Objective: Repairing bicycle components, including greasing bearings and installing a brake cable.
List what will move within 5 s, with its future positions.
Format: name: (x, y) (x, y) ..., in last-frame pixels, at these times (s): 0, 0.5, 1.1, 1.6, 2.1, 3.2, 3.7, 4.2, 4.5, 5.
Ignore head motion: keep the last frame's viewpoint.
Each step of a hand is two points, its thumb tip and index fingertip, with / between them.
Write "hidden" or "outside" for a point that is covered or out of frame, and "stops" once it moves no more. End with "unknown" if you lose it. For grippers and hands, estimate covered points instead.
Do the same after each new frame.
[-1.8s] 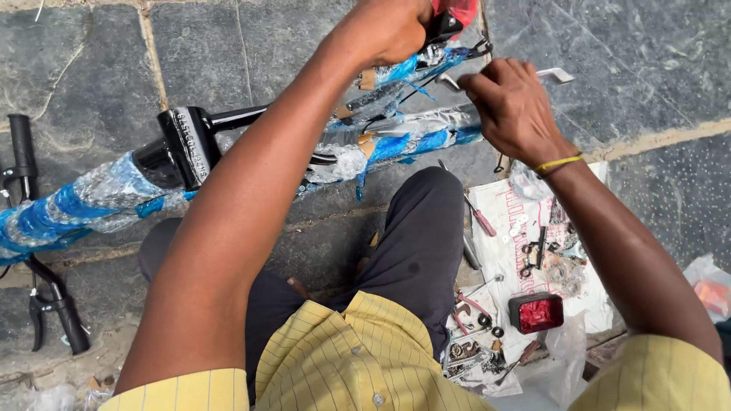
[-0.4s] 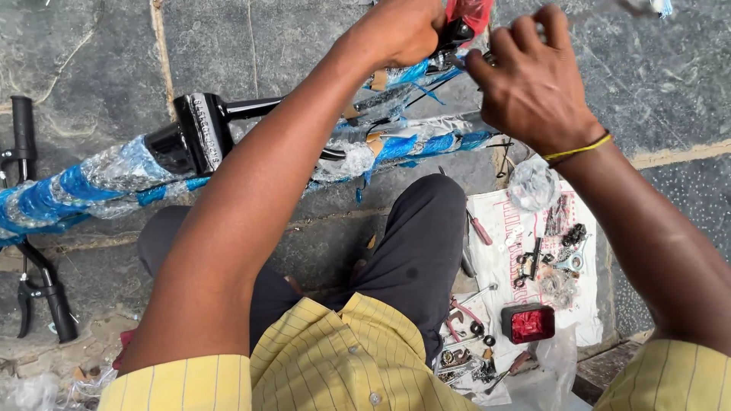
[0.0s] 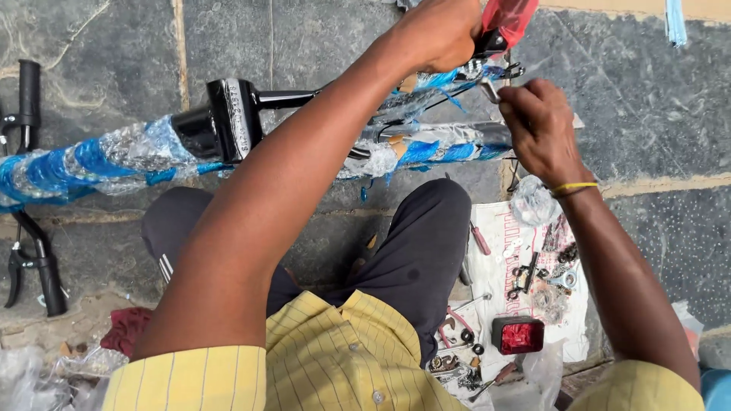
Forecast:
silver offset ring spanner: (531, 105) (503, 106) (514, 108) (570, 61) (556, 39) (553, 67) (531, 23) (559, 58) (573, 58) (568, 43)
left hand: (455, 41)/(460, 47) (452, 47)/(462, 51) (451, 42)/(467, 46) (445, 44)/(463, 44) (441, 49)/(459, 51) (457, 28)/(465, 36) (448, 39)/(460, 43) (444, 38)/(452, 42) (441, 31)/(450, 36) (440, 31)/(451, 36)
right hand: (504, 105)/(500, 98) (498, 100)/(489, 88) (502, 94)/(498, 81) (504, 96)/(500, 80) (507, 90)/(511, 79) (512, 77)/(516, 74) (499, 72)/(510, 69) (502, 74)/(534, 74) (509, 74)/(525, 69) (508, 65)/(548, 61)

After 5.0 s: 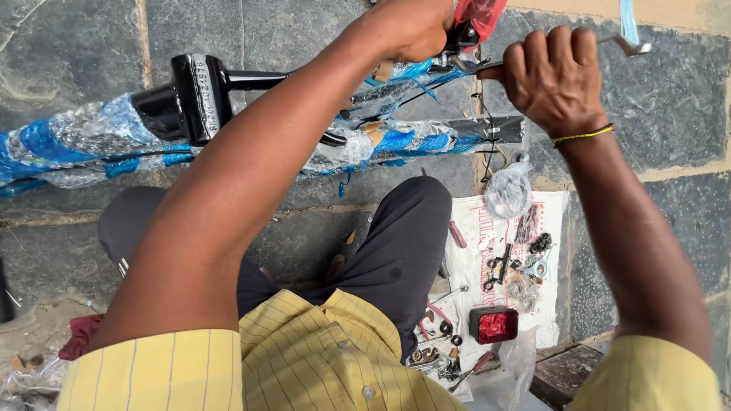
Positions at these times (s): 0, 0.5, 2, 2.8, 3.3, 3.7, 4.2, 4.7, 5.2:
silver offset ring spanner: (552, 53) (549, 64) (531, 62) (542, 61) (554, 37) (548, 50) (626, 39) hidden hidden
kickstand in red plastic wrap: (480, 14) (480, 14) (480, 14) (480, 14) (480, 14) (480, 14) (480, 14) outside (550, 59)
small thin metal wrench: hidden hidden hidden hidden hidden hidden hidden (261, 20) (538, 170)
left hand: (428, 33)/(437, 39) (419, 28)/(430, 24) (432, 25)/(455, 25) (432, 34)/(452, 36) (435, 43)/(451, 41) (416, 38)/(424, 43) outside (313, 46)/(307, 23) (526, 188)/(536, 172)
right hand: (494, 71)/(532, 68) (491, 81)/(523, 73) (494, 69)/(505, 69) (489, 66)/(523, 66) (505, 60)/(516, 59) (500, 60)/(529, 61) (585, 30)/(602, 51) outside (580, 159)/(583, 129)

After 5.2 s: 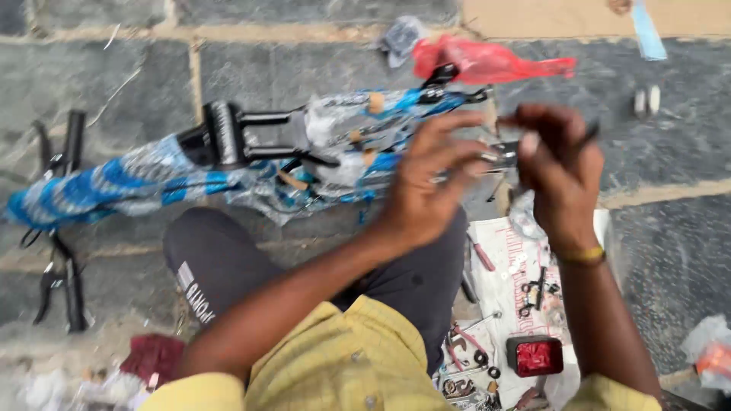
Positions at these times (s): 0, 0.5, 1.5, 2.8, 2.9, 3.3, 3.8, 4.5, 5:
small thin metal wrench: (493, 155) (477, 303) hidden hidden hidden hidden hidden hidden hidden
black tub of red grease: (536, 355) (536, 355) (536, 355) (536, 355) (536, 355) (536, 355) (536, 355) (534, 332) (523, 339)
black bearing cup: hidden hidden hidden (489, 362) (492, 359) (504, 354) (534, 330) (379, 314) (356, 310)
black bearing cup: hidden hidden hidden hidden hidden hidden (542, 339) (373, 312) hidden
left hand: (481, 170)/(488, 155) (306, 222)/(303, 207) (282, 264)/(267, 242) (305, 277)/(296, 269) (316, 286)/(306, 270) (311, 269)/(304, 262) (429, 273)/(423, 265) (371, 306)/(376, 299) (351, 308)/(352, 303)
right hand: (531, 141)/(530, 115) (469, 316)/(476, 324) (413, 327)/(403, 320) (489, 369)/(496, 365) (494, 359)/(499, 354) (498, 348)/(508, 355) (529, 328)/(538, 330) (523, 324)/(540, 331) (516, 329)/(556, 358)

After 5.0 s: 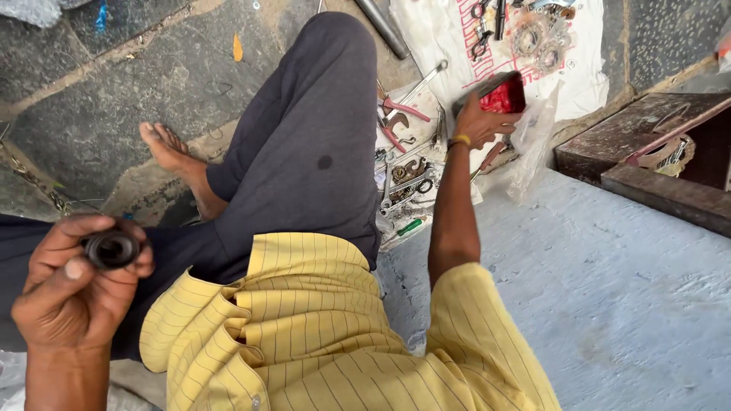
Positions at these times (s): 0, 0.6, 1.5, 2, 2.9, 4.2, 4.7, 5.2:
black tub of red grease: (493, 96) (417, 181) hidden hidden hidden (266, 265) stops
black bearing cup: (112, 249) (137, 208) (173, 193) (146, 201) (146, 213) (111, 203) (136, 218) (142, 218)
black bearing cup: hidden hidden (149, 202) (124, 216) (116, 220) hidden hidden (110, 240)
left hand: (81, 262)/(105, 237) (84, 211)/(143, 191) (159, 206)/(162, 170) (150, 220)/(140, 182) (144, 233)/(135, 199) (97, 215)/(90, 186) (139, 234)/(120, 197) (146, 232)/(128, 204)
right hand: (470, 99)/(523, 120) (419, 196)/(425, 184) (295, 249)/(261, 186) (226, 240)/(164, 214) (270, 222)/(224, 173) (425, 165)/(406, 145) (204, 295)/(159, 208) (224, 250)/(149, 215)

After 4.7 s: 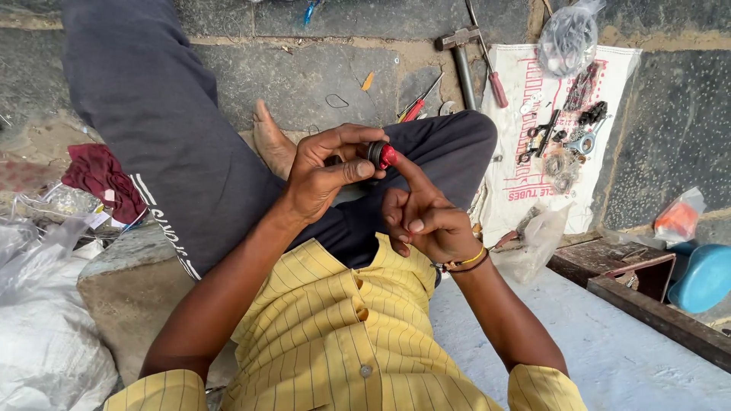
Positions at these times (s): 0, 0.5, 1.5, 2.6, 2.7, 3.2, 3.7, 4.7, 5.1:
black bearing cup: (378, 154) (375, 157) (382, 157) (384, 154) (383, 154) (383, 160) (386, 160) (489, 147) (489, 147)
black bearing cup: hidden (330, 163) (337, 165) (340, 165) (339, 163) (337, 164) (340, 166) (354, 123) (362, 121)
left hand: (369, 167)/(378, 134) (368, 168)/(372, 141) (371, 170)/(376, 146) (374, 170)/(380, 150) (372, 167)/(381, 136) (369, 166)/(378, 148) (373, 169)/(378, 137) (356, 127)/(351, 107) (359, 127)/(360, 103)
right hand: (420, 229)/(386, 155) (412, 207)/(386, 157) (399, 216)/(388, 162) (394, 220)/(392, 158) (387, 242)/(386, 164) (405, 201)/(389, 153) (382, 181)/(411, 132) (438, 240)/(455, 222) (443, 257)/(446, 240)

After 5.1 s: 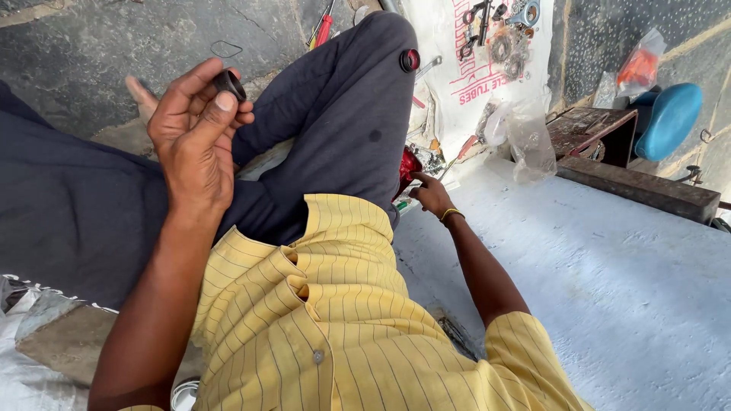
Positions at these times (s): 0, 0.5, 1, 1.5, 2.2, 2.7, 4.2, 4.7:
black bearing cup: (230, 86) (228, 86) (259, 121) (267, 127) (259, 126) (270, 133) (261, 128) (266, 133)
left hand: (227, 95)/(219, 63) (221, 94)/(215, 65) (254, 136)/(250, 98) (260, 147)/(258, 111) (257, 146)/(249, 108) (264, 153)/(259, 118) (255, 144)/(252, 109) (260, 153)/(253, 110)
right hand: (411, 194)/(411, 175) (423, 203)/(410, 196) (392, 157)/(358, 123) (326, 172)/(286, 134) (329, 192)/(288, 136) (315, 198)/(279, 131) (309, 195)/(287, 142) (317, 209)/(277, 143)

